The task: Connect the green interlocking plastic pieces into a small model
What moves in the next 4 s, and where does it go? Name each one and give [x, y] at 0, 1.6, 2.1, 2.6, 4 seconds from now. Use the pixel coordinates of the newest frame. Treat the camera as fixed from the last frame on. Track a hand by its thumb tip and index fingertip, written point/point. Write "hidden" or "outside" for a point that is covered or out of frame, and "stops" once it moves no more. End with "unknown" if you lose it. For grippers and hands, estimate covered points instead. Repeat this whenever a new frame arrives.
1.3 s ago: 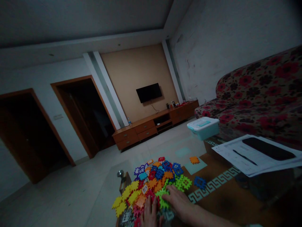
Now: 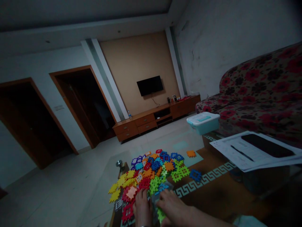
green interlocking piece: hidden [141, 202] hidden hidden [163, 210]
green interlocking piece: [183, 172] [175, 182] [173, 181] [171, 187] [177, 181]
left hand: [145, 199]/[148, 189] [144, 207]/[142, 198] unknown
right hand: outside/[157, 210] [177, 184]/[176, 182] [178, 191]/[175, 180] [177, 194]/[172, 182] [175, 182]/[174, 175]

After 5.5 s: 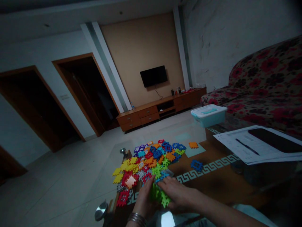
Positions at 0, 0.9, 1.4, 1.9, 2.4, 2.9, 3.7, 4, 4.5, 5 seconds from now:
green interlocking piece: [162, 197] [156, 195] [157, 195] [158, 195] [167, 191] [161, 197] [163, 199] [161, 198] [160, 198] [162, 194]
green interlocking piece: [165, 200] [170, 195] [170, 196] [169, 197] hidden hidden hidden hidden hidden hidden
left hand: [152, 204]/[155, 177] [148, 209]/[149, 182] [151, 208]/[153, 181] [155, 208]/[155, 181] [168, 215]/[159, 178] [154, 210]/[156, 188] [136, 201]/[139, 192] [142, 199]/[146, 190] [145, 187]/[148, 179] [148, 183]/[154, 170]
right hand: [169, 210]/[158, 190] [175, 206]/[162, 185] [175, 206]/[163, 190] [174, 206]/[162, 188] [172, 197]/[160, 176] [166, 206]/[153, 190] [173, 207]/[160, 187] [165, 209]/[156, 186] [163, 210]/[155, 183] unknown

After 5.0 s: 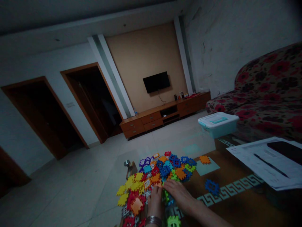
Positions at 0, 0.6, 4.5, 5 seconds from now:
green interlocking piece: hidden hidden [193, 192] [176, 220]
green interlocking piece: hidden hidden [179, 184] [151, 197]
left hand: [158, 208]/[163, 189] [157, 216]/[160, 202] [175, 198]/[174, 181] [149, 210]/[153, 190]

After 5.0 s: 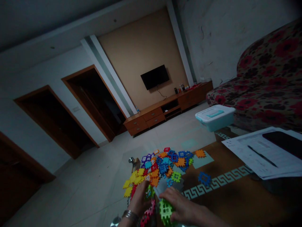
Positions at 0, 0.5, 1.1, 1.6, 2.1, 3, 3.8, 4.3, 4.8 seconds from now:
green interlocking piece: [150, 190] [163, 206] hidden hidden hidden hidden hidden hidden hidden
green interlocking piece: [191, 161] [191, 161] [191, 161] [189, 162] [188, 163] [168, 209] [174, 205] [174, 215] [174, 215]
blue interlocking piece: [204, 179] [204, 179] [204, 179] [204, 179] [204, 179] [180, 188] [197, 190] [197, 190] [194, 185]
orange interlocking piece: [200, 153] [200, 153] [200, 153] [200, 153] [195, 156] [188, 165] stops
left hand: [148, 201]/[151, 185] [161, 211]/[166, 193] [157, 164]/[159, 160] [190, 160]/[191, 158] [188, 169]/[187, 163] outside/[168, 195] outside/[173, 196] outside/[174, 198] outside/[174, 199]
right hand: [172, 225]/[159, 202] [178, 183]/[173, 176] [168, 211]/[162, 195] [198, 162]/[194, 159] [198, 159]/[194, 155] [180, 184]/[175, 178] [180, 198]/[176, 201] unknown

